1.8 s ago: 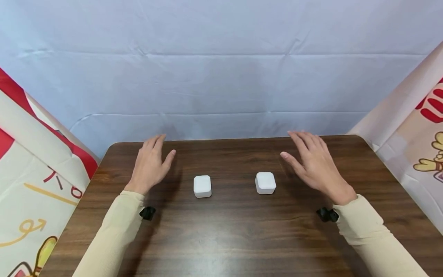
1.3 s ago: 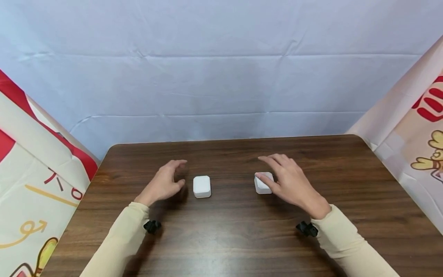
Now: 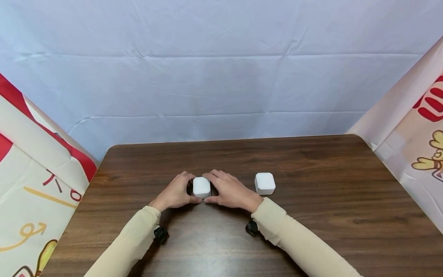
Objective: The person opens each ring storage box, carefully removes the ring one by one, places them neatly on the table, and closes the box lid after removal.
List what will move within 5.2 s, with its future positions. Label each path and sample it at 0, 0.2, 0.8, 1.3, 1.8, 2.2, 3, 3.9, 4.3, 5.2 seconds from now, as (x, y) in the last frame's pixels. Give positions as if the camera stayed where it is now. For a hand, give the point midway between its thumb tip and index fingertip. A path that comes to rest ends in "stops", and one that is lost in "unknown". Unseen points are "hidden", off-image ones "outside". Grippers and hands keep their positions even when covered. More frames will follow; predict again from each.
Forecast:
silver ring: hidden hidden hidden hidden (202, 189) (202, 189) (201, 188) (202, 190) (204, 202) (203, 221)
right hand: (209, 187) (208, 187) (207, 185) (208, 179) (211, 173) (213, 187) (209, 189) (210, 190) (212, 204) (211, 216)

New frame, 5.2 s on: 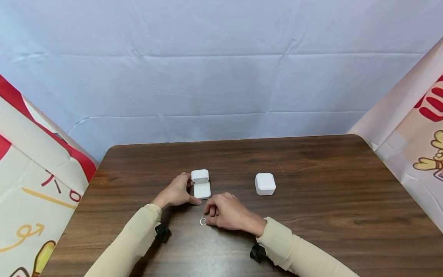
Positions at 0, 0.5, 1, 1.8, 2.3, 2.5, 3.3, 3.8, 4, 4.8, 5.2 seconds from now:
left hand: (203, 193) (203, 193) (203, 193) (203, 194) (204, 193) (204, 190) (241, 179) (263, 182) (267, 182) stops
right hand: (210, 217) (214, 180) (210, 171) (209, 185) (213, 185) (224, 181) (288, 186) (276, 186) (272, 186) stops

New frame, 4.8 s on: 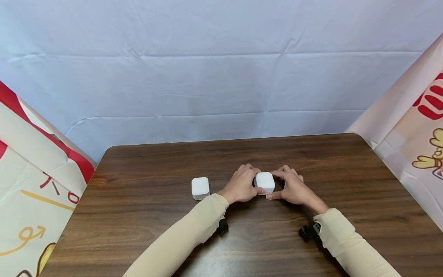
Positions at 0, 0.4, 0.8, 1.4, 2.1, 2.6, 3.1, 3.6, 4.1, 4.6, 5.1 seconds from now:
silver ring: hidden hidden hidden (264, 184) (264, 185) (265, 185) (268, 196) (268, 213) stops
left hand: (267, 181) (268, 179) (266, 174) (262, 167) (267, 184) (267, 184) (268, 196) (272, 214) (269, 207) (260, 175) (267, 170)

